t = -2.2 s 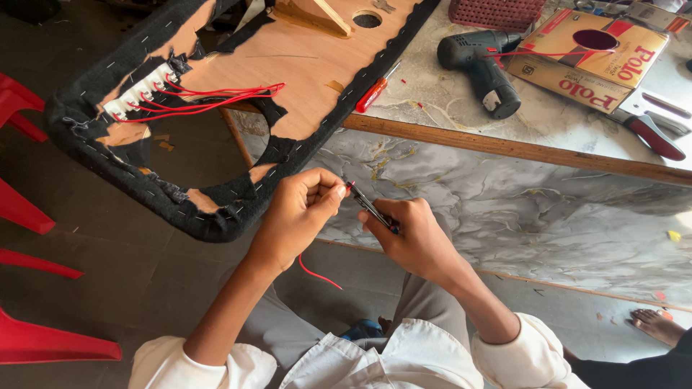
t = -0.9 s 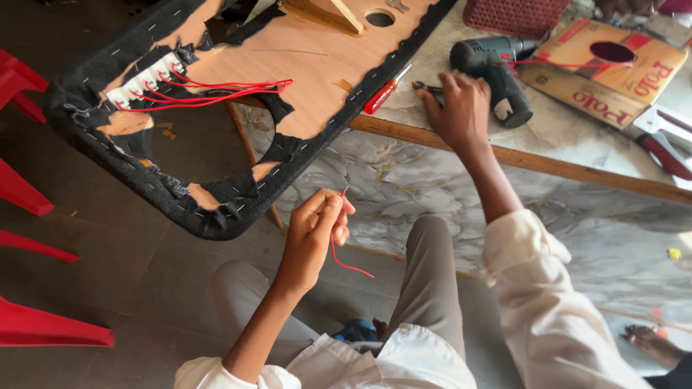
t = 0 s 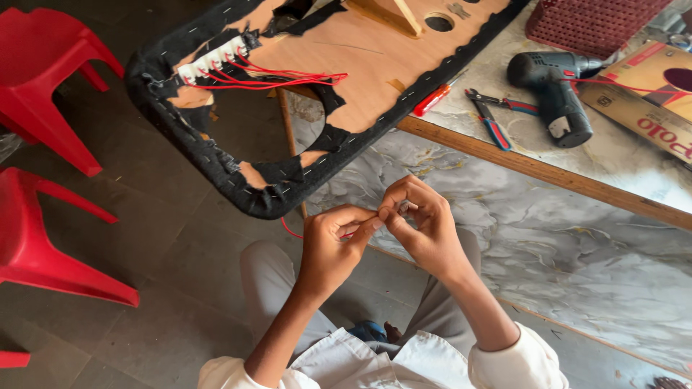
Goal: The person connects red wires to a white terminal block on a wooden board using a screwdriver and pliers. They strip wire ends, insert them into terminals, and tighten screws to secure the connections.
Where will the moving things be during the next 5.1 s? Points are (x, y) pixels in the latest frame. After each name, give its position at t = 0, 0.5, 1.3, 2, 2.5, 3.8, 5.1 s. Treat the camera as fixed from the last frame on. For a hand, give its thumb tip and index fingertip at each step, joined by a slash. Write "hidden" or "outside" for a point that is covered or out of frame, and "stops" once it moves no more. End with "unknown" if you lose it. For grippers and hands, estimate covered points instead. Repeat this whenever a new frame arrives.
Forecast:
short loose red wire: (344, 232) (359, 218) (348, 221) (346, 225) (346, 229) (299, 158) (284, 73)
left hand: (380, 219)/(381, 218) (371, 212)/(358, 215) (367, 211)/(358, 213) (366, 217)/(359, 216) (368, 220)/(371, 207) (329, 90)/(326, 87) (288, 64)/(286, 73)
right hand: (385, 214)/(385, 213) (369, 210)/(372, 210) (377, 199)/(376, 201) (377, 207)/(379, 198) (399, 199)/(394, 196) (344, 55)/(345, 61) (320, 89)/(314, 79)

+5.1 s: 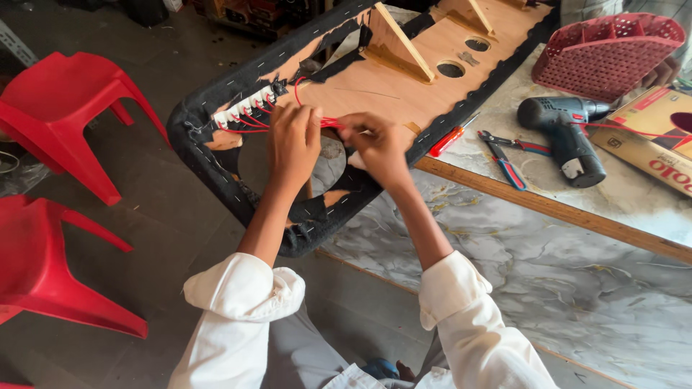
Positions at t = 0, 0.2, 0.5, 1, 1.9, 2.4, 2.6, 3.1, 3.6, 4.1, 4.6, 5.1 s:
short loose red wire: (314, 117) (317, 116) (311, 119) (308, 108) (313, 103) (319, 112) (317, 125) (324, 137) (329, 152) (329, 152) (310, 145) (377, 52)
left hand: (318, 110)/(315, 117) (334, 127)/(321, 131) (312, 121)/(306, 120) (319, 128)/(301, 115) (315, 104)/(321, 95) (321, 113)/(329, 126) (325, 123)/(322, 125) (323, 125)/(321, 124) (318, 116)/(322, 129) (326, 121)/(326, 124) (294, 112)/(291, 114) (298, 106)/(286, 118)
right hand: (346, 131)/(341, 122) (358, 125)/(356, 119) (362, 129)/(357, 123) (354, 131)/(350, 125) (327, 133)/(325, 127) (339, 128)/(321, 98) (334, 130)/(320, 109) (334, 126)/(328, 119) (337, 115)/(336, 112) (339, 129)/(336, 122) (318, 133)/(330, 139) (418, 81)/(410, 94)

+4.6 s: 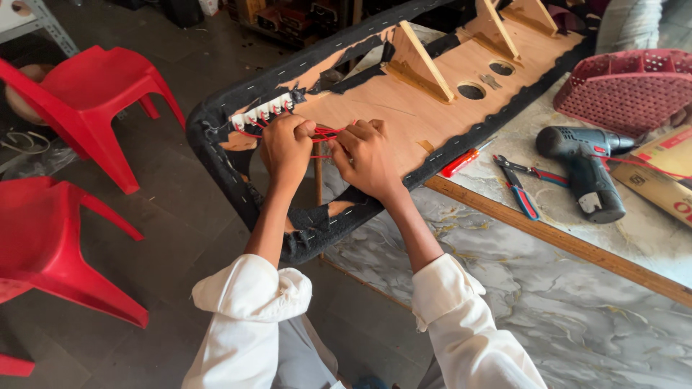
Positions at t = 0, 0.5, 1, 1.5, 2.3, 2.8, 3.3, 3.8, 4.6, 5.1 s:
short loose red wire: (324, 156) (400, 70) (423, 114) (413, 108) (370, 111) (377, 107) stops
red-handled screwdriver: (467, 158) (467, 158) (467, 158) (467, 158) (467, 158) (469, 162) (370, 144) (320, 133) stops
bunch of red wires: (315, 132) (320, 133) (317, 130) (281, 146) (277, 155) (285, 158) (293, 163) stops
left hand: (311, 122)/(308, 124) (316, 116)/(303, 127) (337, 128)/(329, 108) (340, 134)/(319, 154) (316, 145)/(318, 130) (303, 118)/(299, 120) (253, 86)/(250, 91) stops
right hand: (332, 146)/(343, 152) (438, 102)/(429, 114) (385, 105)/(385, 96) (386, 104)/(388, 99) (386, 115)/(384, 106) (459, 158)/(482, 156) (386, 142)/(377, 139) (325, 143)/(324, 134) (326, 141)/(325, 127) (328, 142)/(322, 120)

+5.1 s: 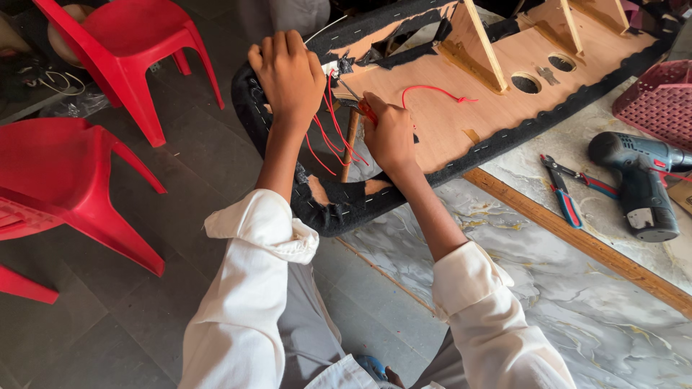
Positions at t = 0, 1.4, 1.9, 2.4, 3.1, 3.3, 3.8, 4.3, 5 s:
right hand: (367, 118)/(365, 93) (356, 101)/(366, 110) (357, 101)/(369, 109) (359, 104)/(371, 105) (358, 100)/(368, 114) (357, 109)/(372, 107) (362, 109)/(376, 104) (357, 105)/(373, 102) (360, 105)/(370, 86)

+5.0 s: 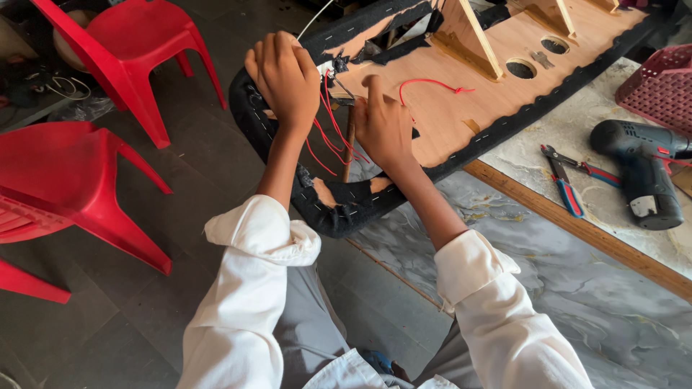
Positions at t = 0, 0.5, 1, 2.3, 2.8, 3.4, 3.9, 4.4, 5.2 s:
thin white wire: (310, 22) (309, 23) (306, 27) (308, 30) (307, 28) (313, 25) (353, 188) hidden hidden
left hand: (294, 43)/(296, 48) (294, 44)/(296, 47) (295, 44)/(296, 46) (295, 46)/(298, 49) (296, 44)/(297, 47) (300, 46)/(301, 47) (298, 186)/(310, 171) (327, 304)/(334, 318) (319, 239)/(333, 256)
right hand: (358, 103)/(367, 84) (357, 103)/(366, 80) (350, 108)/(361, 98) (350, 113)/(362, 106) (345, 110)/(357, 102) (347, 102)/(359, 119) (353, 97)/(365, 114) (355, 105)/(362, 99) (352, 104)/(365, 112)

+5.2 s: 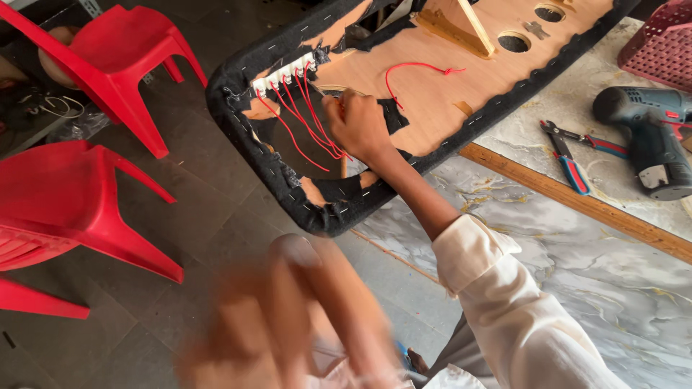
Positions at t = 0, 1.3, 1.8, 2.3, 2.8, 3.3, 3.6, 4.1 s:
red-handled screwdriver: (332, 100) (330, 104) (332, 105) (332, 108) (323, 108) stops
thin white wire: hidden (231, 19) (235, 21) (235, 25) (236, 30) stops
left hand: (267, 254)/(286, 270) (223, 35)/(228, 40) (225, 37)/(231, 44) (227, 37)/(231, 43) (229, 40)/(232, 41) stops
right hand: (326, 101)/(341, 109) (326, 109)/(341, 105) (325, 107)/(344, 111) (331, 114)/(346, 102) (323, 116)/(336, 108) (319, 115)/(334, 113) stops

